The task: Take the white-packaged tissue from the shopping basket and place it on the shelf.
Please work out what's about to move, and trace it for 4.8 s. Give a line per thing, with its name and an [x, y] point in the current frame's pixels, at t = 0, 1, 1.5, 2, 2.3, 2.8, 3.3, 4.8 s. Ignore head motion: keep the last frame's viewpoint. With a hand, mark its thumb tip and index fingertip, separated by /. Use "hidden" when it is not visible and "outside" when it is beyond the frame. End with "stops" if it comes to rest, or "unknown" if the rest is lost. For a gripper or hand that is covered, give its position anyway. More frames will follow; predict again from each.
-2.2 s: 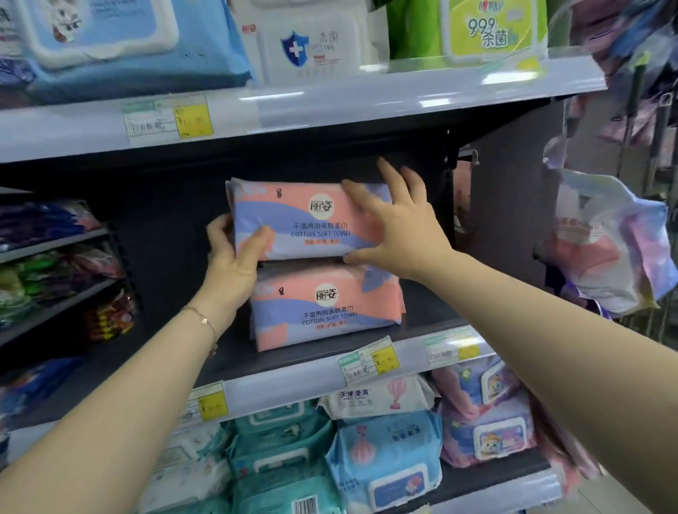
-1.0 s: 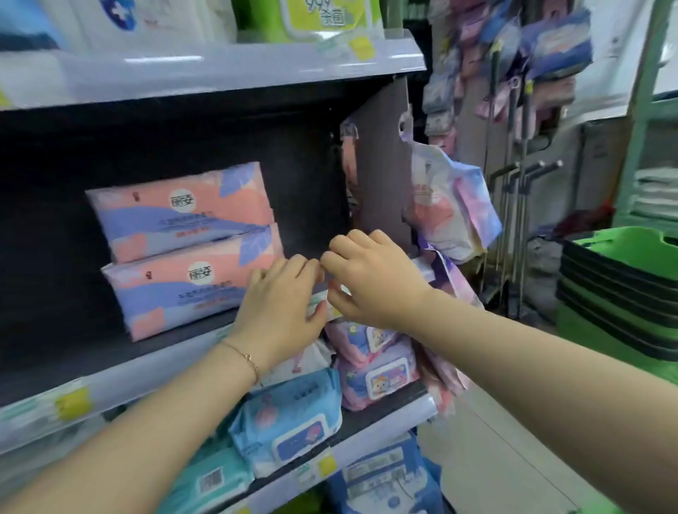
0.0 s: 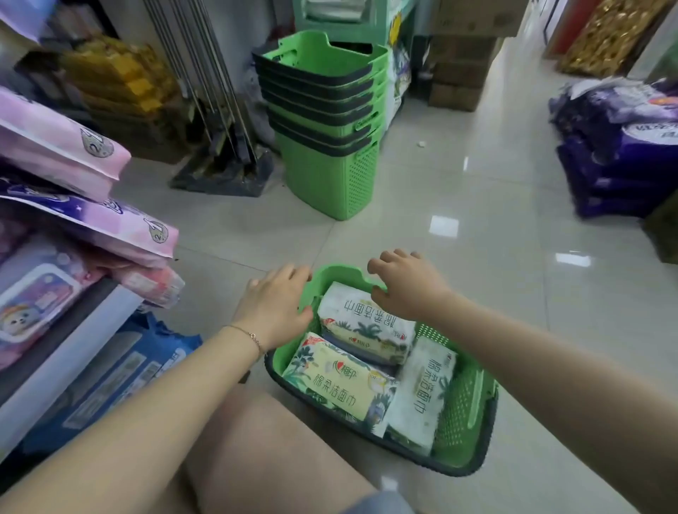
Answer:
white and green leaf-print tissue pack: [340, 383] [340, 364] [307, 283] [96, 207] outside outside outside hidden
left hand: [314, 299]/[312, 275] [307, 343]/[310, 312] [273, 341]/[251, 256] [80, 298]/outside outside unknown
right hand: [372, 284]/[372, 269] [360, 381]/[378, 365] [319, 283]/[343, 257] [168, 213]/[140, 126] outside outside outside [360, 319]/[358, 296]

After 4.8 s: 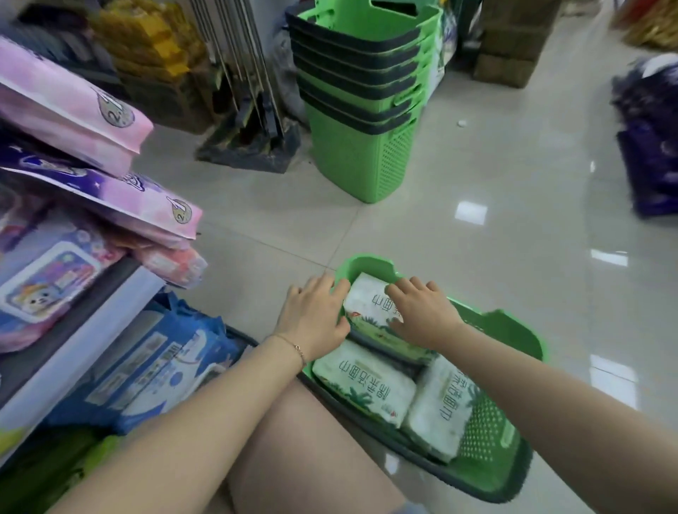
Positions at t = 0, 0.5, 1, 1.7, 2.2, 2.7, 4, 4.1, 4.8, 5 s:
white and green leaf-print tissue pack: [383, 320] [383, 318] [391, 326] [256, 281] outside hidden hidden hidden hidden hidden
left hand: [347, 312]/[347, 288] [349, 323]/[348, 301] [328, 320]/[328, 294] [251, 344]/[189, 253] outside unknown
right hand: [390, 318]/[390, 293] [408, 347]/[405, 305] [397, 332]/[398, 284] [248, 263]/[243, 181] outside unknown

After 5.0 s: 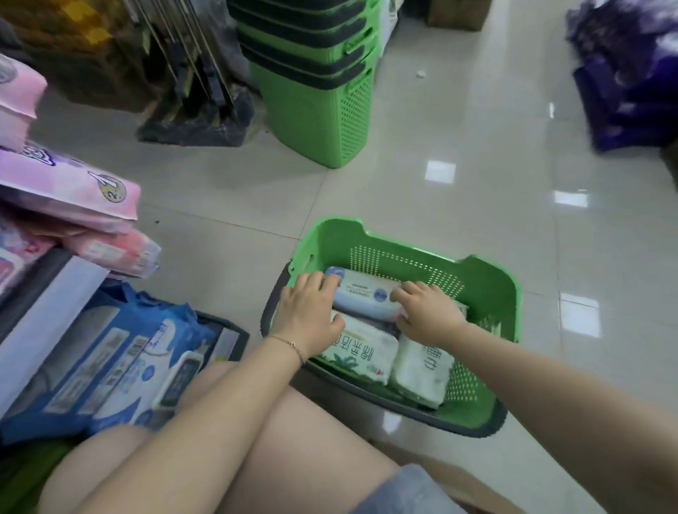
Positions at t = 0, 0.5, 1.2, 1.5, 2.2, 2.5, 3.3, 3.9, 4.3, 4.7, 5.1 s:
white and green leaf-print tissue pack: [355, 349] [360, 349] [366, 313] [340, 268] outside outside outside outside stops
left hand: [341, 309]/[337, 280] [348, 320]/[345, 285] [331, 300]/[320, 262] [307, 323]/[279, 246] unknown
right hand: [399, 315]/[393, 297] [374, 387]/[371, 333] [363, 291]/[366, 269] [337, 221]/[344, 216] unknown

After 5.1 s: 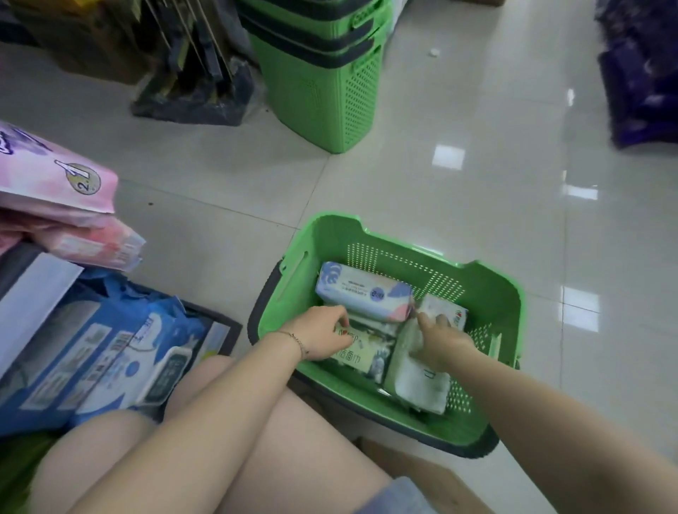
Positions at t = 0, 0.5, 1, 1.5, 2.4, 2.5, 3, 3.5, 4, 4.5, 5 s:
white and green leaf-print tissue pack: [426, 355] [429, 354] [438, 364] [347, 253] outside outside hidden hidden hidden hidden hidden
left hand: [353, 335]/[348, 325] [354, 341]/[351, 331] [351, 321]/[347, 314] [271, 237]/[272, 267] unknown
right hand: [413, 347]/[416, 311] [405, 366]/[437, 325] [416, 311]/[442, 317] [359, 191]/[360, 215] unknown

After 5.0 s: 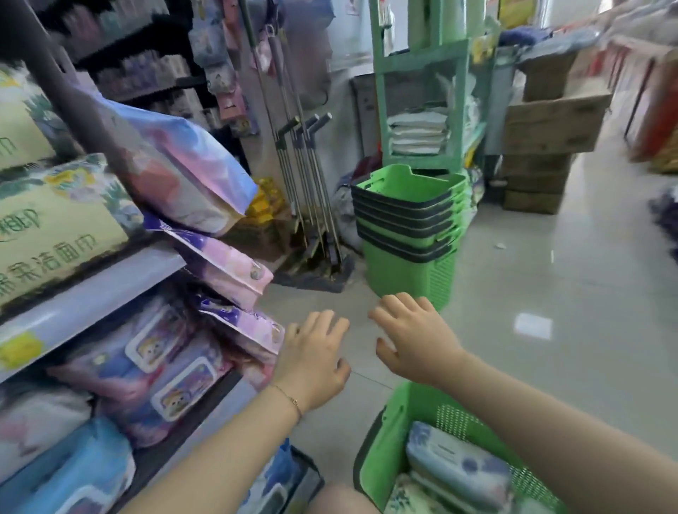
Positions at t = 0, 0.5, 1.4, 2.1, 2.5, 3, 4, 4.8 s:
white and green leaf-print tissue pack: outside outside outside outside outside outside [352, 321] [173, 267]
left hand: [343, 367]/[342, 337] [434, 412]/[428, 375] [444, 464]/[441, 433] [458, 458]/[453, 427] [456, 463]/[451, 431] [452, 457]/[451, 422] [345, 399]/[319, 299] [217, 338]/[241, 307]
right hand: [384, 347]/[386, 331] [465, 406]/[461, 385] outside outside outside [506, 475]/[525, 484] [346, 211]/[359, 266] [281, 333]/[258, 199]

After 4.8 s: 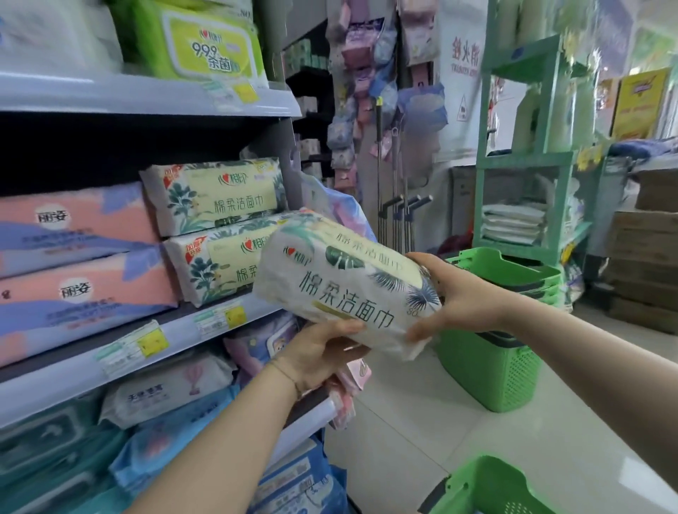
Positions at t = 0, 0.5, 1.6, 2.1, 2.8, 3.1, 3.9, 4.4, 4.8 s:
white and green leaf-print tissue pack: [347, 284] [318, 234] [214, 189] [213, 191] hidden hidden hidden hidden hidden
left hand: [370, 332]/[375, 321] [283, 280]/[229, 218] [203, 232]/[191, 205] [345, 319]/[342, 300] [469, 474]/[470, 445] outside/[485, 498] outside outside outside/[485, 506]
right hand: [407, 340]/[399, 254] [380, 275]/[380, 187] [268, 204]/[269, 156] [378, 304]/[378, 293] [507, 495]/[508, 479] outside outside outside outside

